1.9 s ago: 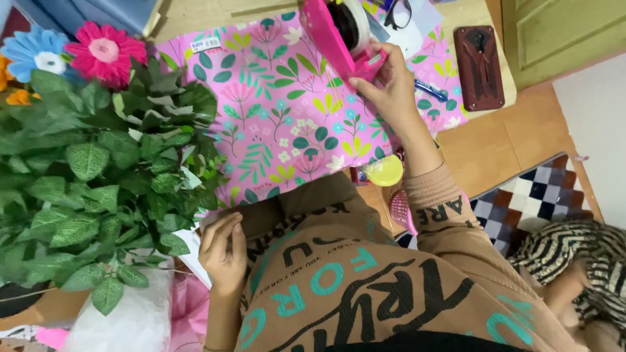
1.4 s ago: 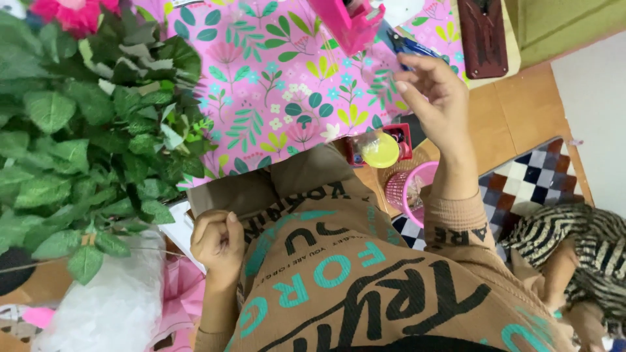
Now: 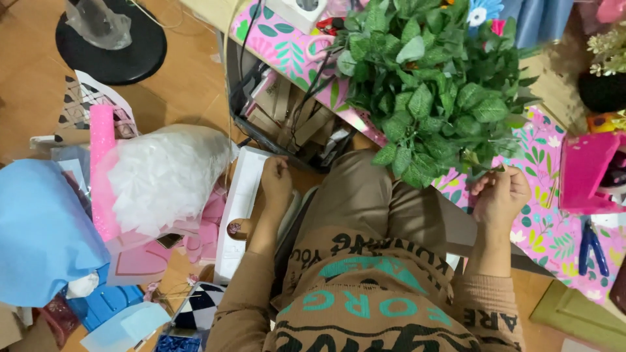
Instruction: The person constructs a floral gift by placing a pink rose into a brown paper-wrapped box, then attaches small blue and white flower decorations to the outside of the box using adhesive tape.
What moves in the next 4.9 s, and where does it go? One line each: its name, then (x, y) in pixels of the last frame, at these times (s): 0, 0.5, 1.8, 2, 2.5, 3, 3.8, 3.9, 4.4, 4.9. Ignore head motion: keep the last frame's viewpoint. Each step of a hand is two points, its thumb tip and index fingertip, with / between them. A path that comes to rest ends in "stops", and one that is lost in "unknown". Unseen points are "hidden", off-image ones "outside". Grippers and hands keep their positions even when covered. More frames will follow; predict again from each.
small cardboard-wrapped foam block: hidden hidden (324, 139) (313, 160) (390, 226) (347, 221) (303, 133) (300, 128) hidden hidden
left hand: (280, 173)/(285, 169) (312, 172)/(316, 164) (312, 161)/(310, 146) (314, 180)/(300, 157) (362, 225)/(365, 200) (342, 222)/(338, 190) (277, 138)/(277, 130) (274, 136)/(272, 127) (254, 119)/(256, 114) (247, 121)/(250, 117)
right hand: (502, 165)/(495, 176) (508, 161)/(501, 165) (512, 160)/(504, 168) (520, 173)/(499, 186) (397, 253)/(418, 221) (351, 246)/(350, 226) (310, 140)/(296, 131) (308, 134)/(291, 126) (301, 137)/(295, 126) (320, 160)/(311, 152)

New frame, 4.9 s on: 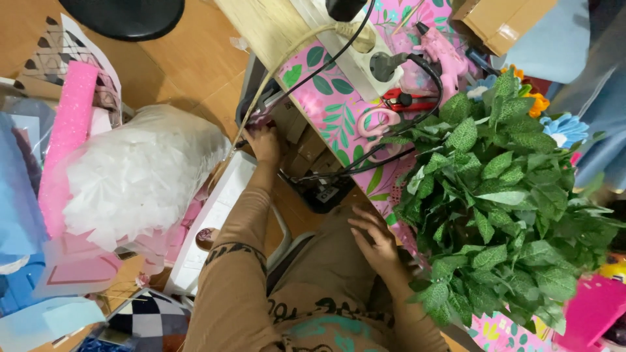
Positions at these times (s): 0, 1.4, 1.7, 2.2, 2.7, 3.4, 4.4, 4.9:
large brown box with white foam top: hidden (397, 339) outside outside outside outside outside (584, 302)
left hand: (270, 136)/(274, 133) (363, 279)/(360, 275) outside/(459, 351) outside outside outside (405, 256)/(394, 243) (400, 222)/(386, 206)
right hand: (353, 229)/(347, 219) outside outside outside outside outside outside (547, 318)/(578, 309)

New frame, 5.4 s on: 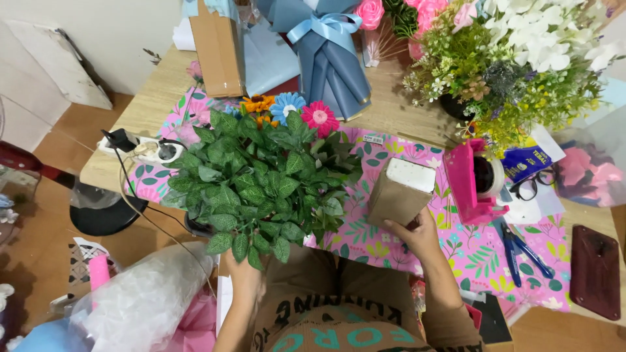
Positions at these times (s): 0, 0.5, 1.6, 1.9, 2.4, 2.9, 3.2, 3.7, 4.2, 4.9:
left hand: (249, 247)/(234, 242) (256, 243)/(237, 236) (400, 241)/(368, 198) (403, 217)/(379, 174) (391, 217)/(371, 177) (388, 214)/(371, 174) (389, 212)/(374, 175) (389, 215)/(371, 173) (392, 214)/(372, 172) (385, 210)/(370, 177)
right hand: (384, 222)/(401, 201) (386, 223)/(402, 201) (385, 219)/(398, 203) (385, 221)/(396, 204) (385, 221)/(398, 200) (385, 220)/(399, 198) (391, 218)/(404, 196) (395, 220)/(408, 197) (393, 216)/(408, 193) (486, 143)/(490, 137)

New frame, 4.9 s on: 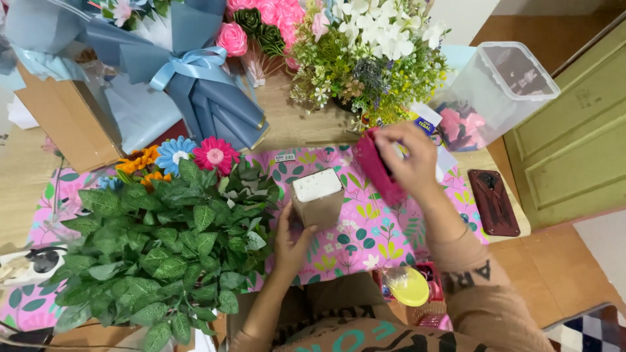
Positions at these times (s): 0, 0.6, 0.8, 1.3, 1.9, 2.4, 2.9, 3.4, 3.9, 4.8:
large brown box with white foam top: (318, 198) (322, 198) (323, 198) (324, 197) (320, 199) (319, 204) stops
light pink rose with stem: (319, 23) (319, 23) (319, 23) (320, 9) (355, 16) (359, 169) (370, 168) (456, 87) (370, 112) (376, 127)
left hand: (316, 227)/(291, 200) (315, 224)/(295, 198) (316, 224)/(295, 198) (317, 225)/(295, 197) (321, 229)/(281, 195) (319, 229)/(294, 200) (332, 233)/(282, 192) (317, 209)/(301, 183) (320, 211)/(302, 189) (317, 206)/(305, 186)
right hand: (374, 141)/(375, 135) (319, 44)/(340, 37) (324, 35)/(333, 33) (323, 25)/(335, 24) (358, 13)/(353, 26) (357, 176)/(354, 174) (356, 184)/(353, 178) (369, 136)/(367, 128) (313, 161)/(308, 154) (320, 161)/(318, 154)

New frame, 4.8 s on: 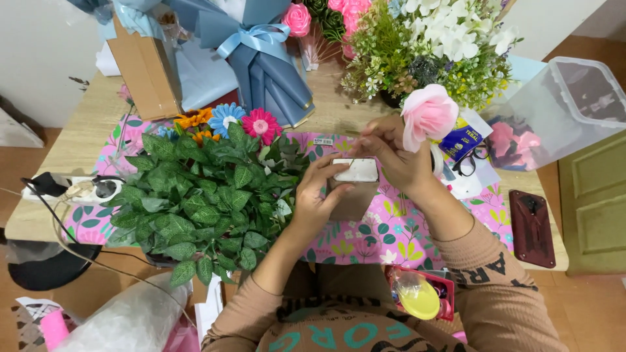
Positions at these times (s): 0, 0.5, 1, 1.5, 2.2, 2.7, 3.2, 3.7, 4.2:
light pink rose with stem: (428, 114) (402, 110) (374, 123) (373, 123) (366, 134) (369, 135) (359, 144) (377, 118) (362, 142)
right hand: (364, 139)/(364, 133) (357, 140)/(352, 137) (354, 144)/(351, 147) (352, 146)/(351, 149) (353, 146)/(357, 158) (354, 147)/(361, 158) (357, 154)/(357, 153) (352, 147)/(353, 146) (353, 151)/(360, 153)

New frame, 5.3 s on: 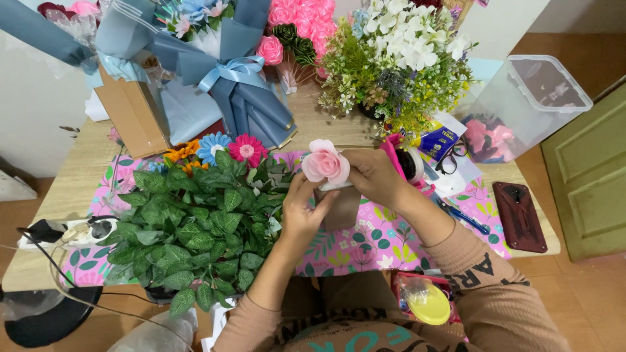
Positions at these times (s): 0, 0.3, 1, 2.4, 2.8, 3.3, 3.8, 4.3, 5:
large brown box with white foam top: (338, 201) (339, 199) (340, 203) (340, 203) (341, 203) (341, 203) (331, 200) (327, 188) (332, 190)
light pink rose with stem: (325, 163) (334, 151) (328, 171) (331, 166) (332, 168) (335, 169) (322, 168) (316, 148) (326, 170)
left hand: (337, 191)/(328, 176) (336, 189)/(327, 175) (337, 189)/(327, 175) (339, 190)/(329, 181) (338, 189)/(328, 180) (338, 191)/(328, 181) (332, 194)/(310, 174) (339, 210)/(303, 184) (334, 207)/(305, 182)
right hand: (336, 167)/(334, 172) (339, 167)/(337, 165) (337, 164)/(327, 166) (336, 165)/(330, 166) (336, 169)/(336, 165) (338, 176)/(340, 160) (334, 196)/(340, 165) (389, 135)/(392, 118) (365, 22)/(360, 3)

